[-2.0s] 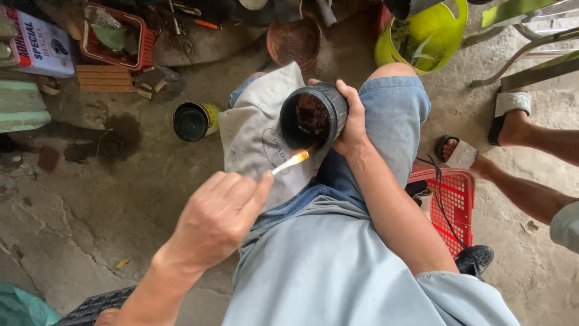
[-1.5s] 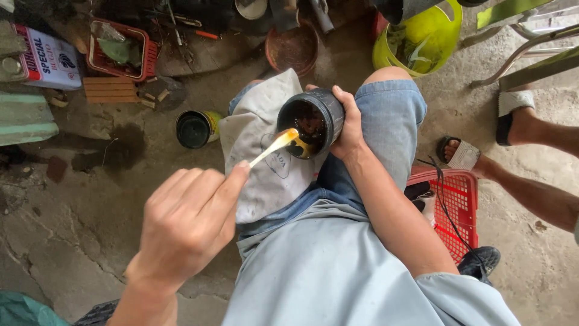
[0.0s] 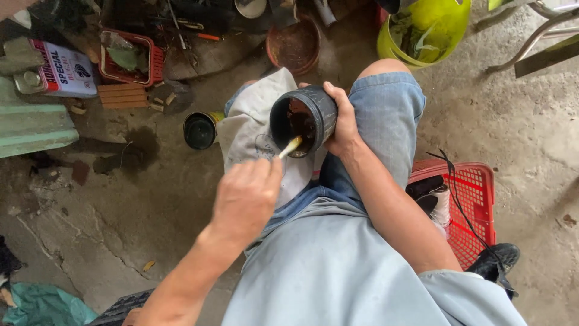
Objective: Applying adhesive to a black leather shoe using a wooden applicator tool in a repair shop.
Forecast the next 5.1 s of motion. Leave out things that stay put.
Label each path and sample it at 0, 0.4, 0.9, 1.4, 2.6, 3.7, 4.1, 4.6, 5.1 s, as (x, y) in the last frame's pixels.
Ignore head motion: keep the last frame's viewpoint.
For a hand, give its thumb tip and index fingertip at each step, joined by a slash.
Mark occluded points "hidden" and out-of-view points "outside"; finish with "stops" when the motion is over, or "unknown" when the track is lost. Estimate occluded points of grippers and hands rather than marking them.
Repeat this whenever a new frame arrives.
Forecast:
black glue jar: (303, 121) (304, 121) (308, 125) (318, 129) (307, 123) (294, 98) (294, 101) (308, 96) (310, 95)
white toothbrush glue applicator: (289, 149) (280, 181) (232, 166) (314, 165) (244, 181) (204, 99) (182, 111) (184, 118) (190, 92)
left hand: (272, 169)/(277, 161) (250, 216)/(259, 203) (189, 230)/(187, 208) (295, 172)/(306, 168) (200, 190)/(215, 184) (196, 133)/(198, 136) (182, 136)/(184, 143) (184, 139)/(185, 146) (191, 120)/(190, 114)
right hand: (327, 83)/(300, 87) (329, 81)/(302, 88) (333, 85)/(307, 91) (347, 90)/(318, 74) (333, 83)/(307, 74) (318, 72)/(296, 82) (313, 85)/(304, 96) (325, 92)/(327, 103) (332, 6)/(330, 25)

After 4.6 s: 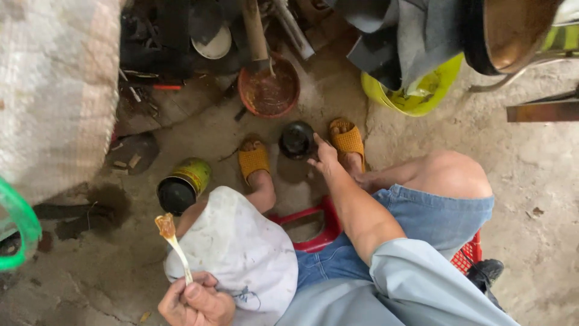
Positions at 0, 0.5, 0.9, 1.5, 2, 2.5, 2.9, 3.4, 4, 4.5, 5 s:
white toothbrush glue applicator: (178, 250) (183, 236) (187, 245) (188, 230) (191, 241) (196, 234) (272, 289) outside outside outside outside
triangular black rubber piece: hidden hidden hidden hidden hidden (423, 85) (385, 233) (383, 308) outside outside (386, 308)
left hand: (186, 286)/(185, 282) (192, 272)/(186, 254) (197, 279)/(188, 263) (197, 265)/(191, 248) (202, 273)/(192, 259) (205, 266)/(195, 256) (270, 322)/(263, 316) outside outside outside outside
right hand: (314, 132)/(316, 138) (343, 121)/(337, 130) (435, 38)/outside (434, 5)/outside outside (401, 107)/(421, 105) (389, 240)/(379, 219) (390, 319)/(374, 283) outside/(377, 322) outside/(375, 295) outside/(382, 289)

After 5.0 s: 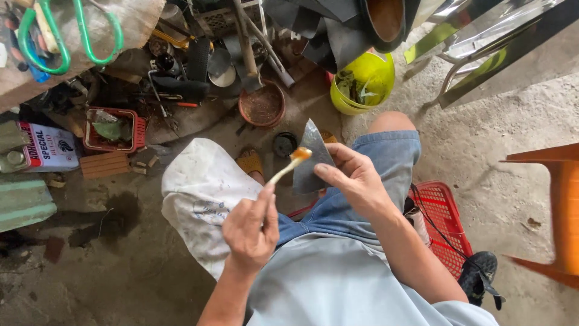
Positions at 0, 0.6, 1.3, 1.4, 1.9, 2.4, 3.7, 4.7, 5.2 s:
white toothbrush glue applicator: (286, 169) (285, 150) (285, 162) (283, 154) (271, 147) (261, 153) (196, 175) (229, 167) (268, 170)
triangular black rubber piece: (311, 161) (302, 174) (312, 155) (307, 165) (308, 159) (318, 148) (309, 146) (289, 142) (278, 147)
left hand: (273, 199)/(267, 186) (268, 180)/(276, 162) (267, 194)/(273, 178) (265, 187)/(272, 166) (259, 179)/(262, 160) (253, 185)/(251, 167) (197, 208)/(188, 198) (226, 206)/(229, 192) (262, 203)/(258, 189)
right hand: (318, 168)/(310, 153) (310, 174)/(303, 167) (317, 167)/(309, 159) (312, 171)/(301, 164) (309, 172)/(300, 163) (322, 162)/(315, 151) (318, 152)/(309, 142) (295, 155)/(288, 152) (285, 166)/(276, 149)

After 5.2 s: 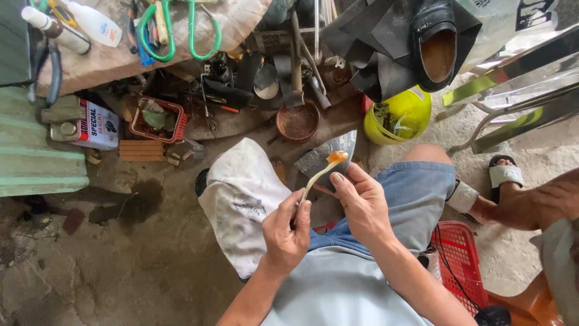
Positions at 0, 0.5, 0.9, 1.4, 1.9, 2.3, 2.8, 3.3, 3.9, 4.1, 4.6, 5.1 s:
white toothbrush glue applicator: (317, 177) (325, 179) (344, 174) (350, 161) (347, 156) (346, 157) (346, 154) (340, 159) (331, 173) (330, 176) (329, 182) (290, 162)
triangular black rubber piece: (329, 158) (333, 158) (351, 156) (360, 146) (356, 142) (355, 143) (356, 139) (348, 143) (340, 157) (336, 160) (344, 164) (345, 166)
left hand: (306, 206)/(304, 192) (323, 211)/(311, 190) (51, 111)/(42, 99) (23, 21)/outside (35, 28)/outside (33, 29)/outside outside (230, 193)/(217, 180) (320, 204)/(312, 184) (320, 202)/(315, 194) (323, 200)/(319, 193) (272, 189)/(274, 179)
right hand: (335, 175)/(326, 159) (324, 179)/(329, 173) (346, 175)/(350, 159) (354, 163)/(360, 145) (352, 158)/(356, 144) (352, 159)/(356, 144) (353, 152)/(358, 138) (345, 159)/(347, 146) (333, 177)/(337, 162) (333, 180)/(334, 167) (346, 185)/(343, 166) (349, 185)/(345, 163)

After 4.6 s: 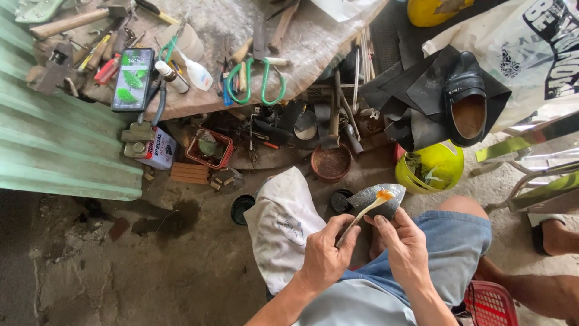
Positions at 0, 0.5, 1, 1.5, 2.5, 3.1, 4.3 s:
white toothbrush glue applicator: (364, 213) (331, 190) (332, 193) (339, 202) (363, 188) (368, 196) (369, 194)
left hand: (356, 229)/(353, 222) (313, 211)/(315, 204) (318, 217)/(318, 210) (314, 220)/(311, 204) (344, 208)/(353, 195) (349, 217)/(355, 202) (350, 211)/(357, 197)
right hand: (379, 219)/(376, 202) (382, 218)/(379, 199) (383, 216)/(379, 197) (382, 216)/(378, 198) (387, 224)/(382, 208) (394, 221)/(388, 204) (384, 219)/(376, 204)

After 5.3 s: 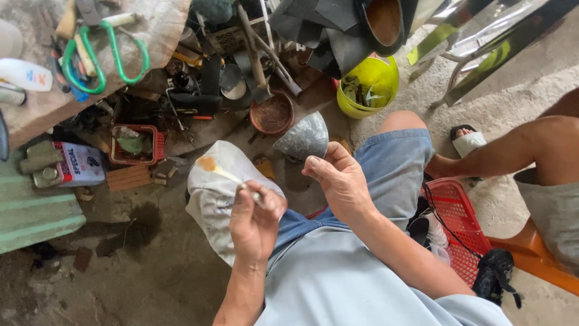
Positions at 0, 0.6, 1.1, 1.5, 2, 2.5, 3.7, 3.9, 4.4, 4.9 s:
white toothbrush glue applicator: (229, 177) (255, 171) (249, 165) (241, 162) (262, 164) (265, 136) (271, 152) (296, 165) (296, 161) (278, 143)
triangular black rubber piece: (304, 138) (288, 151) (288, 151) (287, 160) (293, 170) (319, 148) (330, 152) (328, 151) (324, 162) (318, 163)
left hand: (244, 192)/(257, 186) (290, 177)/(294, 174) (279, 177)/(280, 173) (263, 180)/(266, 180) (270, 185)/(272, 185) (262, 162)/(270, 155) (262, 177)/(264, 162) (283, 190)/(286, 176) (284, 184)/(286, 168) (270, 170)/(272, 154)
right hand: (311, 160)/(315, 154) (295, 168)/(301, 164) (303, 166)/(299, 156) (348, 153)/(315, 141) (319, 177)/(315, 161) (335, 157)/(336, 156) (341, 163)/(347, 161) (338, 166)/(344, 163) (335, 176)/(345, 170) (336, 176)/(348, 170)

